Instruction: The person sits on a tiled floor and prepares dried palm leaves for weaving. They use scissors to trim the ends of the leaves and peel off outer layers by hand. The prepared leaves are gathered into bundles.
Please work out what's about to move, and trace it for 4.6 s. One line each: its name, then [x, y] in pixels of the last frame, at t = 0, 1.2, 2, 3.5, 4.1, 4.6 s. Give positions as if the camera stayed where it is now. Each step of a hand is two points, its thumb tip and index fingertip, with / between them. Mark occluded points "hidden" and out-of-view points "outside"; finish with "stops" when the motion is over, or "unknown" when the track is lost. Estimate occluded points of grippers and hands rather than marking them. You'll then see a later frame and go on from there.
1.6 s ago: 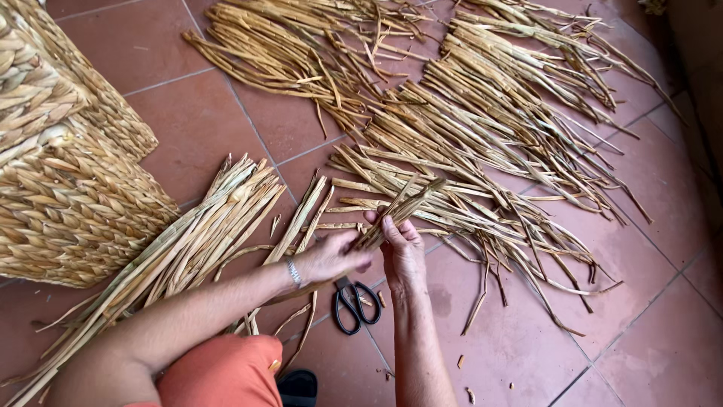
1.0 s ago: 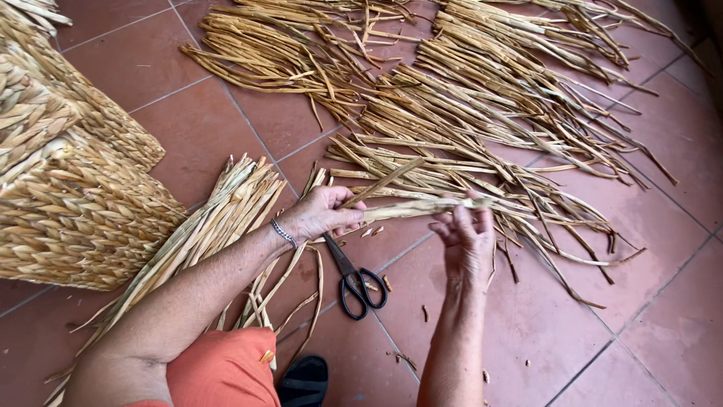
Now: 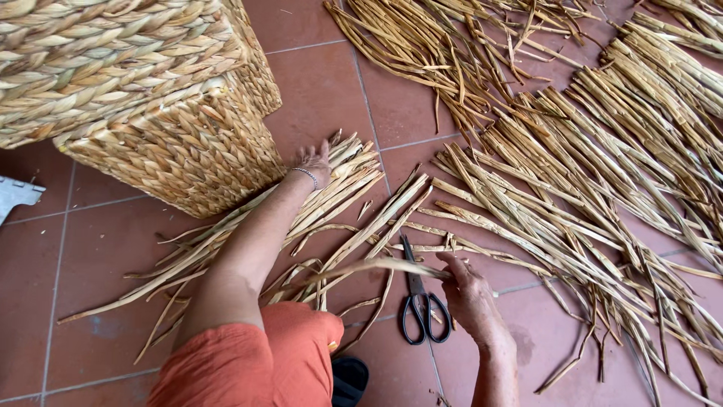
pale dried leaf stalk with brown tip: [378, 263] [485, 297] [502, 303] [526, 317] [519, 308] [470, 263]
left hand: [326, 160]/[329, 132] [477, 298]/[460, 307] [479, 299]/[468, 310] [524, 341]/[540, 307] [518, 311]/[505, 303] [485, 282]/[490, 263]
right hand: [449, 281]/[441, 257] [538, 310]/[539, 303] [543, 321]/[546, 316] [540, 317]/[547, 319] [515, 314]/[524, 310] [572, 316]/[569, 294]

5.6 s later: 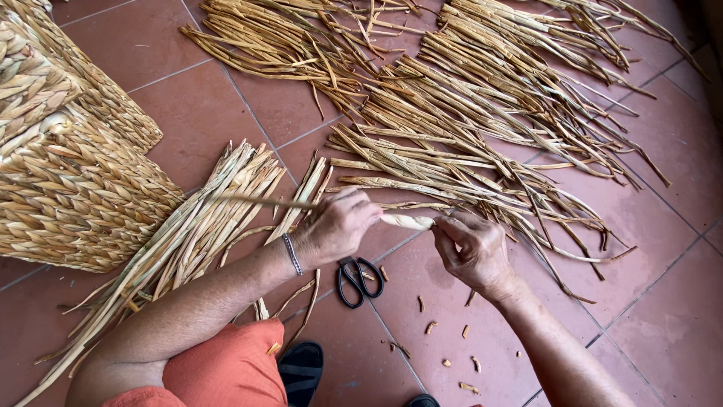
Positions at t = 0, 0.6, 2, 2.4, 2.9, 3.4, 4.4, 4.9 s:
pale dried leaf stalk with brown tip: [367, 215] [373, 210] [403, 240] [403, 238] [349, 198] [388, 223] [407, 205] [405, 214]
left hand: [381, 215]/[379, 215] [377, 217]/[377, 207] [405, 243]/[406, 234] [405, 238]/[400, 237] [343, 196]/[337, 198] [384, 219]/[385, 219] [411, 207]/[400, 231] [416, 204]/[416, 228]
right hand: [437, 230]/[436, 222] [418, 247]/[420, 239] [417, 240]/[420, 247] [411, 242]/[411, 245] [451, 232]/[446, 224] [420, 248]/[414, 234] [439, 167]/[426, 175] [456, 145]/[456, 159]

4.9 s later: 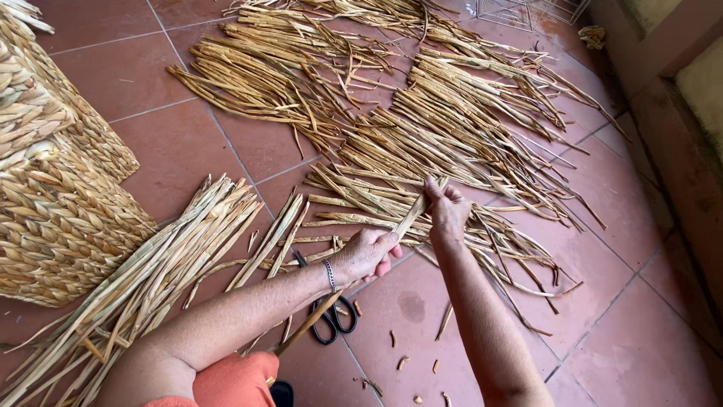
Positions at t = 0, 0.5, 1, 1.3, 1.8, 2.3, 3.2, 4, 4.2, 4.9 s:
black-handled scissors: [327, 311] [327, 311] [327, 311] [327, 311] [327, 311] [327, 311] [327, 284] [377, 284] [354, 252] [318, 243]
pale dried leaf stalk with brown tip: [384, 243] [299, 205] [166, 248] hidden hidden hidden hidden hidden hidden hidden
thick tan dried leaf stalk: hidden hidden [268, 256] [268, 256] [271, 247] [333, 245] [285, 244] [280, 248] [290, 247] [305, 263]
left hand: [395, 233]/[395, 256] [294, 210]/[294, 215] [170, 244]/[169, 239] [179, 229]/[183, 219] [274, 247]/[272, 247] [327, 256]/[323, 248] [305, 208]/[303, 203] [285, 194]/[287, 191] [282, 196]/[283, 193] [295, 206]/[299, 203]
right hand: [430, 181]/[430, 193] [450, 191]/[437, 200] [434, 228]/[429, 230] [425, 225]/[421, 230] [413, 230]/[409, 234] [383, 213]/[380, 202] [329, 304]/[340, 291] [391, 301]/[387, 278] [363, 271]/[366, 245] [313, 276]/[335, 226]

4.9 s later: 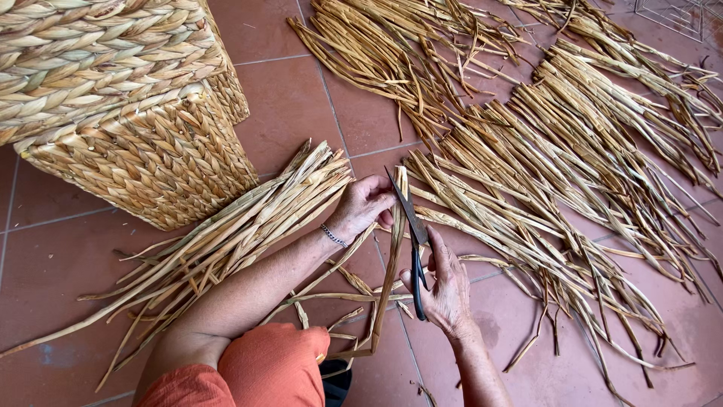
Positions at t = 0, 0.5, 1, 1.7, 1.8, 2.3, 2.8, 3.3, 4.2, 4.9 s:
black-handled scissors: [416, 243] [414, 248] [411, 249] [407, 249] [408, 250] [412, 248] [485, 236] [481, 296] [537, 329] [537, 329]
thick tan dried leaf stalk: [392, 258] [387, 264] [381, 264] [381, 262] [381, 262] [378, 269] [322, 275] [368, 239] [480, 245] [482, 281]
left hand: [394, 196]/[397, 193] [391, 192]/[398, 196] [392, 194]/[396, 195] [391, 185]/[395, 191] [391, 186]/[395, 191] [395, 195]/[399, 205] [369, 188]/[357, 173] [394, 199]/[406, 203] [466, 240]/[489, 226] [470, 283]/[459, 287]
right hand: [400, 274]/[432, 228] [400, 275]/[424, 237] [397, 279]/[425, 234] [393, 278]/[421, 239] [393, 278]/[420, 238] [399, 272]/[418, 240] [470, 249]/[475, 238] [471, 316]/[489, 305] [503, 275]/[500, 272] [522, 277]/[526, 274]

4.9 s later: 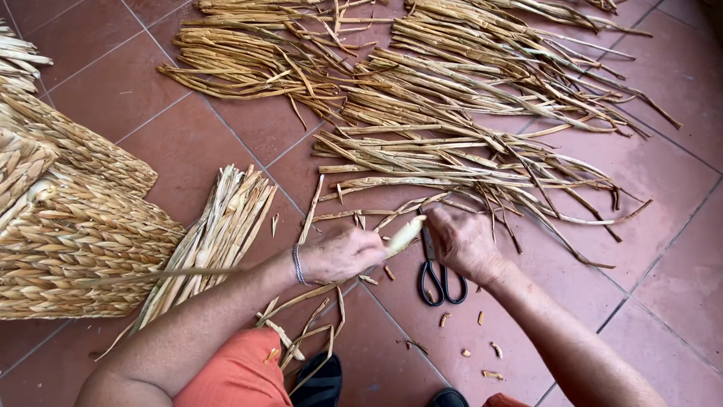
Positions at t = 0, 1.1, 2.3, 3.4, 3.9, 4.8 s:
thick tan dried leaf stalk: [395, 243] [368, 214] [377, 223] [383, 214] [331, 199] [360, 197]
left hand: [381, 251]/[375, 259] [365, 223]/[359, 209] [378, 229]/[381, 213] [381, 215]/[383, 204] [343, 203]/[344, 192] [364, 210]/[355, 196]
right hand: [425, 224]/[427, 219] [400, 237]/[399, 217] [388, 229]/[393, 227] [394, 213]/[394, 221] [409, 216]/[403, 170] [399, 220]/[396, 208]

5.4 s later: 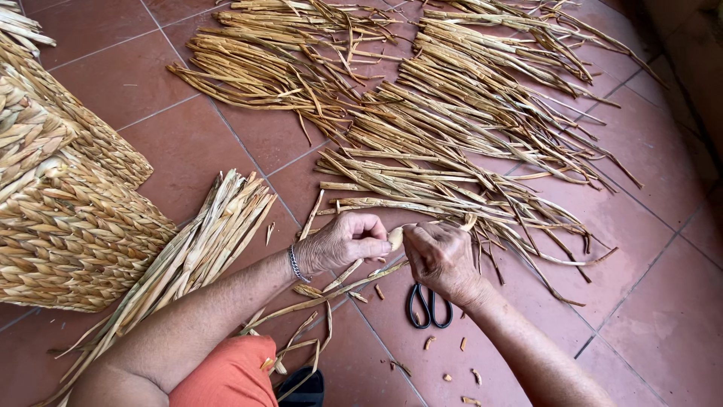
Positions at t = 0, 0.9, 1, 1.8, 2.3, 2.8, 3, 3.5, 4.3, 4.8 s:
thick tan dried leaf stalk: [393, 237] [397, 233] [396, 231] [365, 209] [381, 213] [402, 237] [406, 233] [408, 228] [374, 215] [338, 214]
left hand: [387, 247]/[384, 248] [395, 235]/[396, 230] [391, 230]/[393, 228] [364, 213]/[370, 202] [382, 223]/[379, 210] [398, 244]/[395, 245] [394, 236]/[397, 231] [405, 235]/[412, 221] [371, 219]/[372, 213] [320, 210]/[318, 210]
right hand: [408, 239]/[408, 235] [407, 238]/[407, 236] [404, 240]/[407, 240] [417, 235]/[417, 234] [410, 235]/[410, 226] [413, 239]/[409, 231] [414, 237]/[411, 231] [418, 226]/[414, 220] [427, 230]/[432, 229] [439, 235]/[444, 232]

